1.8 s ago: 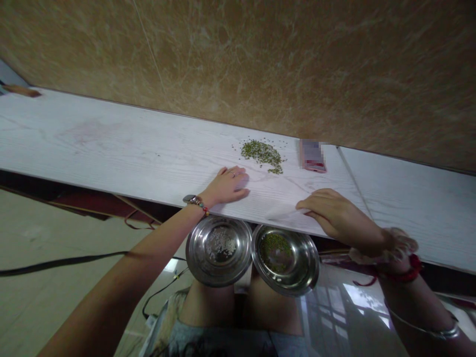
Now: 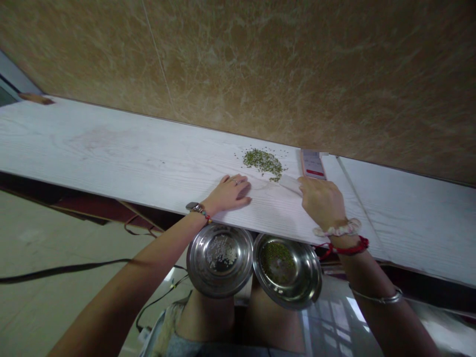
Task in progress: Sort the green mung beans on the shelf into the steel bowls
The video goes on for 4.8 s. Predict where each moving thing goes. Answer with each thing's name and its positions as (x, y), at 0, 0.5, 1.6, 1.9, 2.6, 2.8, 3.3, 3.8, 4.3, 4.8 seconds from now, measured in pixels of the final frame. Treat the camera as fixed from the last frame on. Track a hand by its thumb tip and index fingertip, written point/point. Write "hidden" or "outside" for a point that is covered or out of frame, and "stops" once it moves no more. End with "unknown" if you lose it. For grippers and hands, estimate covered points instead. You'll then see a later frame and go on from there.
translucent plastic scraper: (291, 183) hidden (290, 185) (292, 189) (289, 185) (289, 185) (288, 183) (286, 182) (280, 182) (278, 183)

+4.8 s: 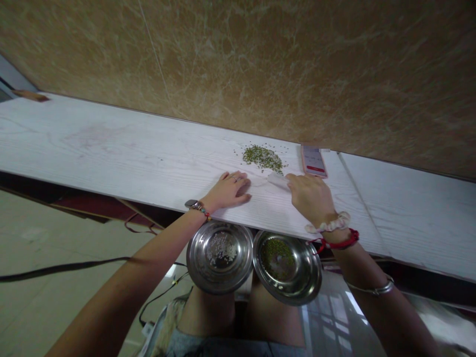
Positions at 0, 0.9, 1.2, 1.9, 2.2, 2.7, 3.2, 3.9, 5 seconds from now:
translucent plastic scraper: (278, 179) (271, 182) (272, 193) (273, 189) (270, 187) (266, 199) (284, 190) (254, 197) (235, 214)
left hand: (249, 196)/(249, 185) (249, 197)/(248, 184) (249, 197)/(249, 185) (245, 193)/(247, 187) (239, 189)/(242, 185) (222, 184)/(226, 176) stops
right hand: (291, 184)/(285, 182) (283, 186)/(274, 182) (285, 192)/(275, 190) (283, 196)/(278, 194) (281, 191)/(275, 188) (280, 198)/(271, 198) (297, 196)/(292, 193) (265, 203)/(259, 201) (247, 218)/(242, 218)

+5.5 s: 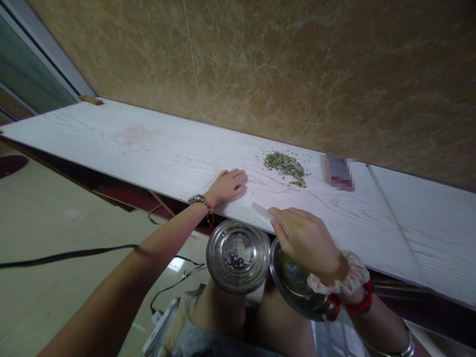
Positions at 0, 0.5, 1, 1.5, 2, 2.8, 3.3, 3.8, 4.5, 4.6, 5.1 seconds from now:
translucent plastic scraper: (263, 211) (286, 198) (317, 189) (315, 191) (314, 189) (322, 190) (327, 195) (332, 201) (326, 198) (329, 201) (335, 205)
left hand: (243, 188)/(246, 179) (243, 187)/(246, 179) (251, 186)/(252, 183) (260, 180)/(260, 177) stops
right hand: (275, 218)/(268, 218) (301, 202)/(293, 196) (327, 190)/(320, 187) (326, 193)/(316, 191) (329, 193)/(317, 194) (338, 194)/(325, 193) (345, 199)/(332, 198) (354, 208)/(341, 206) (346, 202)/(335, 201) (349, 204)/(337, 203) (358, 210)/(345, 209)

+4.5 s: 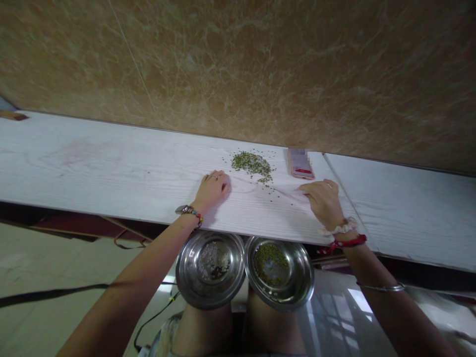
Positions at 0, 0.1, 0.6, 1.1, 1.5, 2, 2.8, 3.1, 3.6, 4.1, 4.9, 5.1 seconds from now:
translucent plastic scraper: (289, 190) (292, 193) (297, 196) (304, 202) (300, 199) (301, 197) (297, 196) (299, 198) (298, 203) (296, 205) (297, 203) (291, 209)
right hand: (306, 191)/(297, 192) (308, 193)/(299, 194) (315, 197)/(306, 198) (321, 201)/(311, 202) (316, 199)/(307, 200) (315, 197)/(307, 198) (313, 198)/(304, 198) (315, 199)/(307, 200) (315, 203)/(308, 205) (314, 205)/(306, 206) (312, 201)/(303, 203) (309, 204)/(299, 207)

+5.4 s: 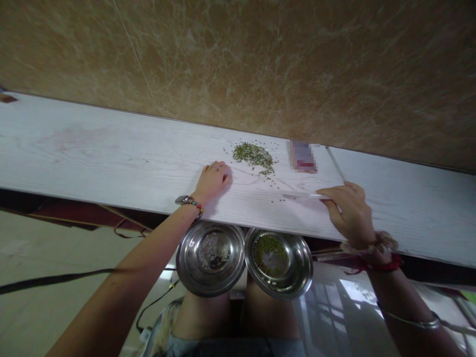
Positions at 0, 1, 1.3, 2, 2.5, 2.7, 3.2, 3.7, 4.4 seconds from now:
translucent plastic scraper: (303, 196) (281, 198) (276, 201) (288, 224) (292, 203) (291, 185) (297, 188) (296, 193) (297, 200)
right hand: (323, 197)/(313, 197) (295, 201)/(288, 197) (293, 197)/(284, 198) (309, 223)/(299, 228) (310, 205)/(302, 204) (306, 186)/(298, 185) (316, 189)/(305, 188) (315, 194)/(304, 195) (316, 203)/(303, 201)

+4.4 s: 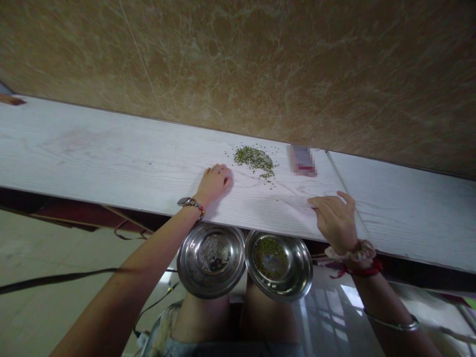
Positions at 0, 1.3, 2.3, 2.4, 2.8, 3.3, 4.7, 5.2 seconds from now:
translucent plastic scraper: (297, 203) (297, 220) (295, 231) (295, 236) (304, 209) (295, 188) (294, 197) (282, 204)
right hand: (316, 206)/(303, 204) (323, 224)/(310, 225) (324, 237)/(312, 237) (325, 243)/(311, 242) (323, 214)/(315, 212) (311, 190)/(303, 189) (308, 200)/(299, 198) (297, 206)/(290, 202)

